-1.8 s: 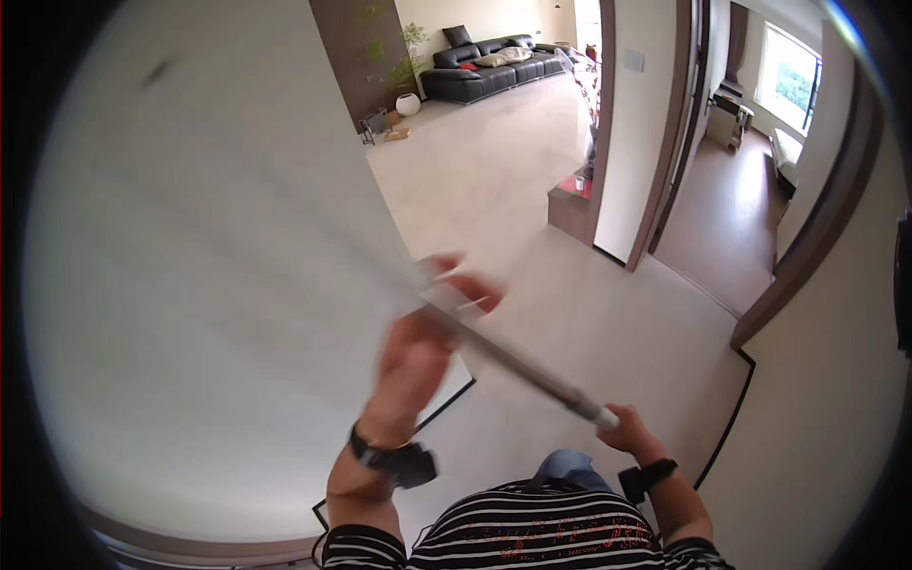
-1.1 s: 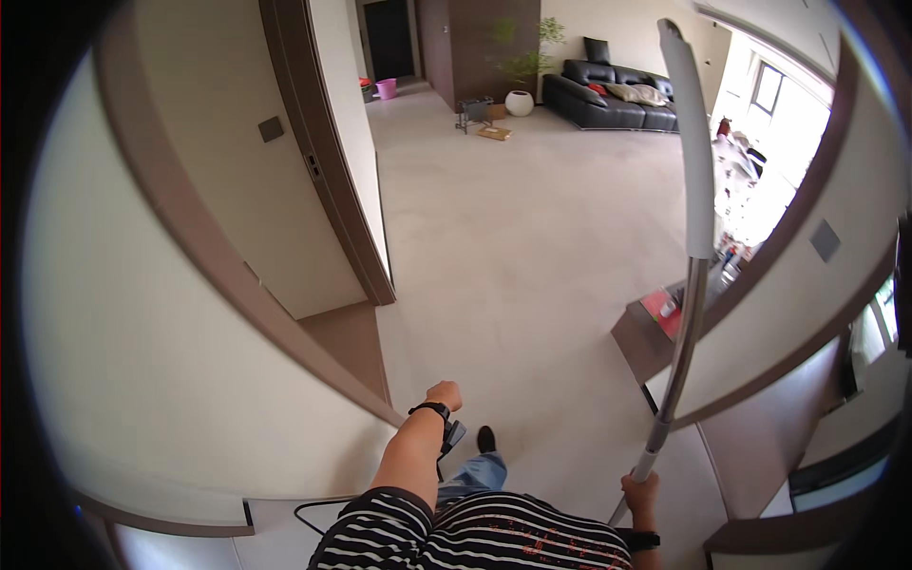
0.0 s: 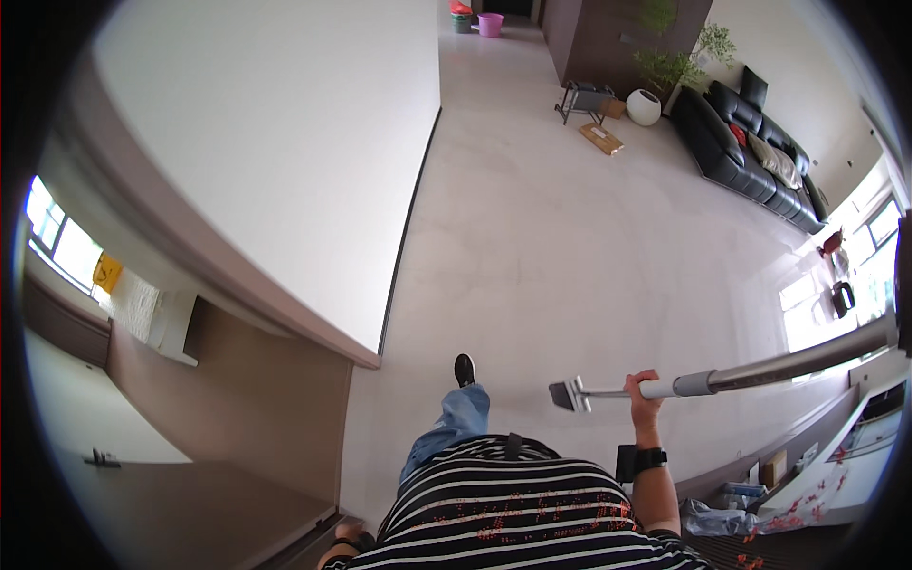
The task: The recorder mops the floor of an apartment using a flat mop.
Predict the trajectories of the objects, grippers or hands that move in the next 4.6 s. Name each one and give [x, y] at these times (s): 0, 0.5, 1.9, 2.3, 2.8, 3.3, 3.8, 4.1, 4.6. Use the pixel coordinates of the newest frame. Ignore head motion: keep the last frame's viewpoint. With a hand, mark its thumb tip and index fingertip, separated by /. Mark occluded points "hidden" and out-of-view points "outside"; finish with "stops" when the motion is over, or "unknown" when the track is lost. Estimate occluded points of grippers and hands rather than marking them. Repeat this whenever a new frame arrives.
white flat mop with steel pole: [693, 385] [682, 204] [530, 32] [514, 18] [495, 13] [464, 0] outside outside outside
left hand: [367, 529]/[364, 524] [403, 200]/[403, 204] [438, 70]/[435, 74] [445, 54]/[443, 57] [419, 39]/[417, 42] [405, 38]/[405, 40] [401, 1]/[400, 3] outside outside
right hand: [630, 376]/[636, 381] [630, 214]/[635, 216] [519, 38]/[521, 40] [505, 24]/[507, 25] [490, 18]/[492, 18] [459, 4]/[461, 4] [441, 1]/[443, 0] outside outside

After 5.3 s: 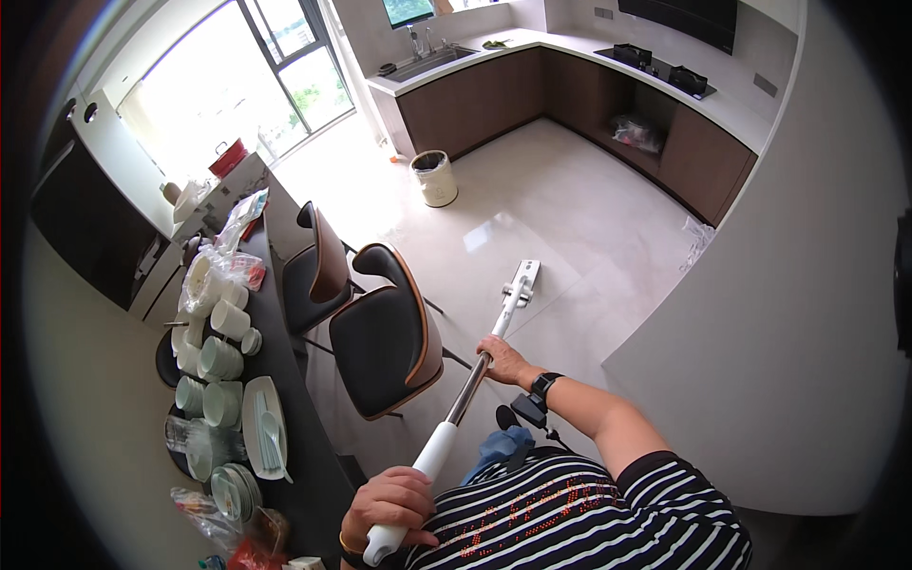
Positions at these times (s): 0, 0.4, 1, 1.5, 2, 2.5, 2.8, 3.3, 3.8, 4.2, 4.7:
white flat mop with steel pole: [494, 342] [459, 293] [527, 227] [589, 168] [513, 253] [602, 175] [631, 154] [591, 127] [555, 117] [559, 117] [545, 106]
left hand: [446, 542]/[421, 524] [281, 386]/[286, 363] [462, 273]/[462, 282] [568, 211]/[568, 217] [376, 268]/[379, 278] [521, 156]/[518, 159] [563, 126]/[564, 124] [520, 100]/[519, 100] [497, 103]/[494, 105] [537, 127]/[537, 135] [522, 121]/[524, 128]
right hand: [476, 371]/[479, 353] [449, 343]/[450, 340] [518, 267]/[514, 263] [583, 206]/[579, 205] [478, 272]/[474, 273] [570, 202]/[571, 200] [604, 181]/[603, 178] [560, 147]/[559, 143] [529, 143]/[526, 141] [550, 149]/[546, 143] [525, 139]/[526, 131]

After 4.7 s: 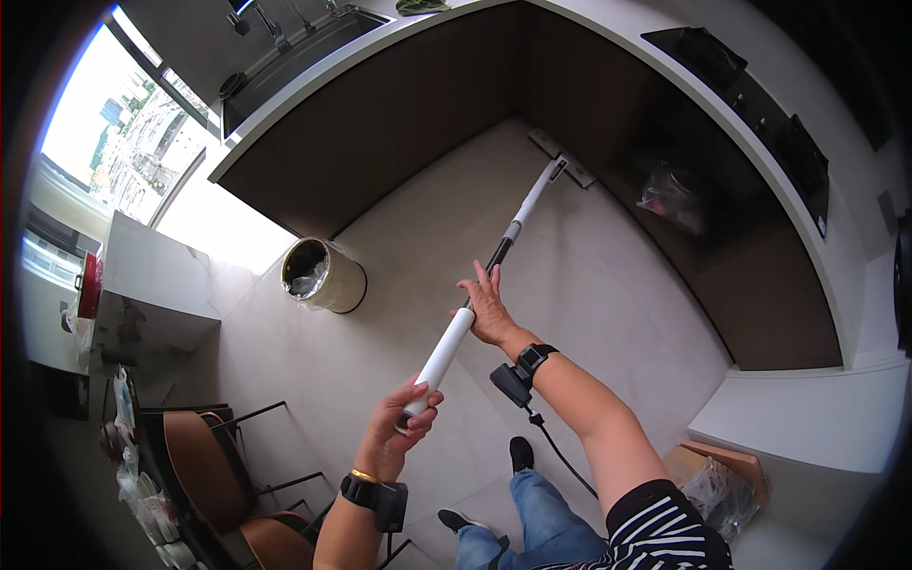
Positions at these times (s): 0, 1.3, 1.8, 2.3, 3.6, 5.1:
white flat mop with steel pole: [512, 232] [370, 411] outside [451, 405] outside [459, 553]
left hand: [422, 385]/[434, 373] outside/[385, 551] outside [403, 568]/outside outside outside
right hand: [454, 314]/[460, 285] [387, 480]/[381, 469] outside [445, 478]/[439, 475] outside [447, 540]/[436, 530]

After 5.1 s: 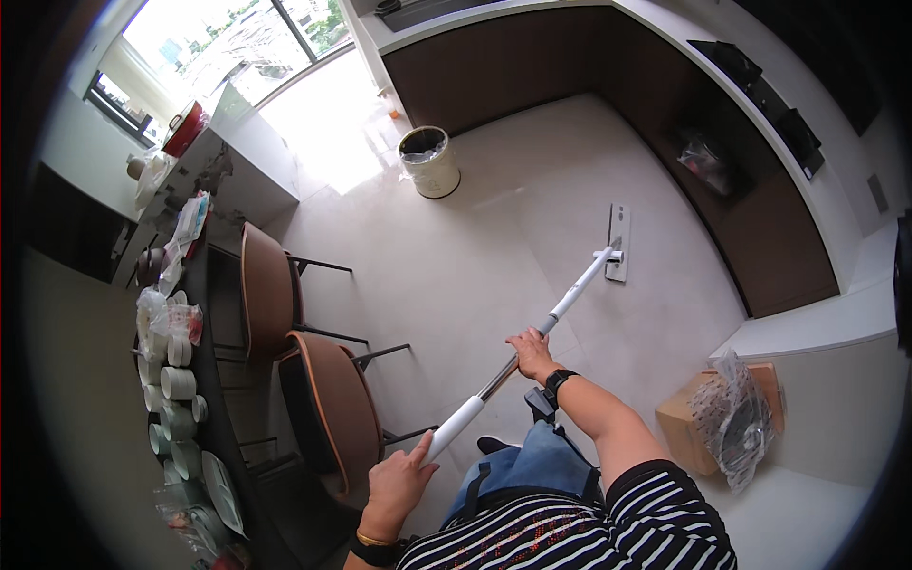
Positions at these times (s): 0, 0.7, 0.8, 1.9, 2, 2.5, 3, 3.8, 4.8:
white flat mop with steel pole: [547, 325] [395, 426] [395, 416] [359, 209] [375, 211] [414, 194] [383, 244] [422, 153] [406, 141]
cream round trash bin with liner: [429, 162] [429, 162] [429, 162] [428, 108] [445, 106] [546, 137] stops
left hand: [438, 470]/[429, 437] outside outside [262, 331]/[259, 301] [280, 330]/[277, 300] [367, 301]/[356, 282] [362, 386]/[343, 369] [355, 227]/[351, 218] [338, 195]/[355, 202]
right hand: [517, 354]/[508, 343] [406, 465]/[405, 465] [406, 456]/[405, 455] [353, 259]/[354, 257] [372, 260]/[373, 257] [431, 239]/[426, 233] [402, 293]/[399, 289] [427, 203]/[427, 195] [427, 191]/[422, 191]

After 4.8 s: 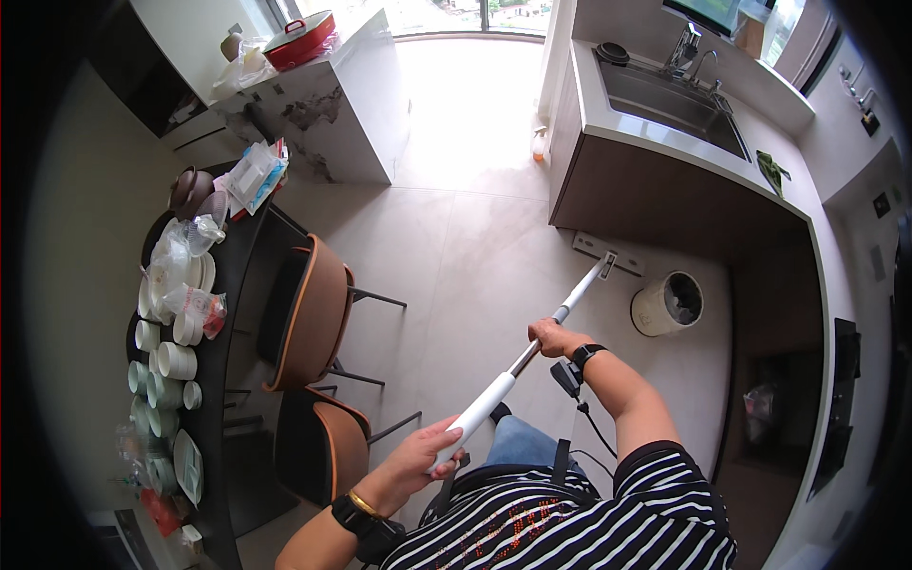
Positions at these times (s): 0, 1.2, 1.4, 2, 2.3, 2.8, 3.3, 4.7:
white flat mop with steel pole: [560, 315] [477, 231] [459, 268] [445, 239] [445, 209] [437, 435] [426, 520] [430, 182]
left hand: [460, 431]/[472, 422] [451, 356]/[450, 345] [424, 412]/[425, 399] [433, 368]/[441, 371] [464, 298]/[468, 300] outside outside [372, 262]/[385, 262]
right hand: [538, 346]/[533, 340] [471, 292]/[462, 275] [449, 338]/[442, 329] [448, 308]/[438, 298] [477, 269]/[455, 256] [450, 463]/[446, 465] [431, 537]/[425, 537] [417, 247]/[418, 227]

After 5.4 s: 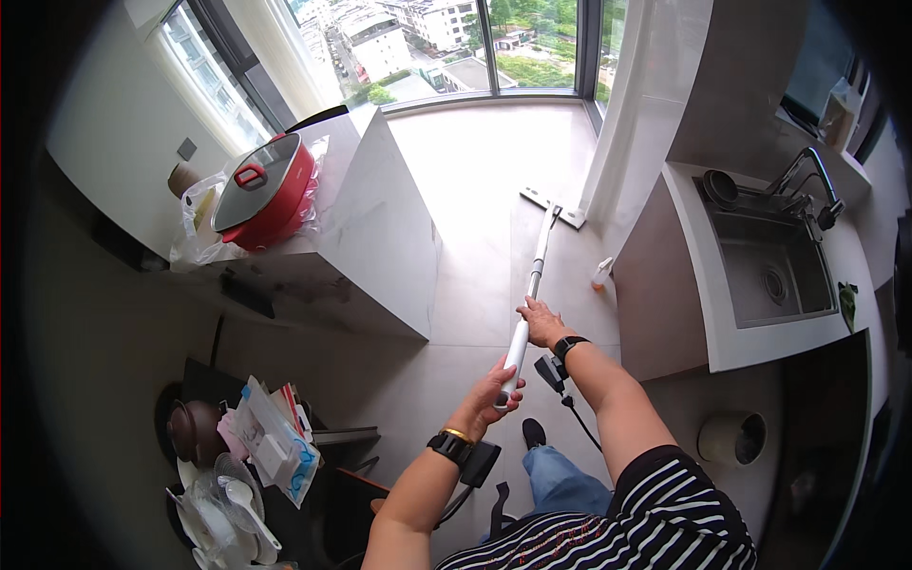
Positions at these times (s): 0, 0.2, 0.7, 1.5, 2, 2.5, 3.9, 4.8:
white flat mop with steel pole: [537, 268] [538, 260] [477, 358] [403, 361] [438, 234] [416, 305] [518, 142] [527, 129]
left hand: [514, 373]/[512, 360] [513, 369]/[509, 359] [369, 509]/[373, 489] [317, 491]/[324, 486] [401, 336]/[411, 335] [311, 410]/[323, 421] [461, 174]/[466, 183] [477, 147]/[475, 158]
right hand: [525, 331]/[518, 312] [533, 327]/[521, 316] [435, 422]/[431, 424] [372, 430]/[374, 425] [440, 298]/[436, 288] [388, 375]/[386, 370] [504, 185]/[500, 188] [510, 161]/[510, 160]

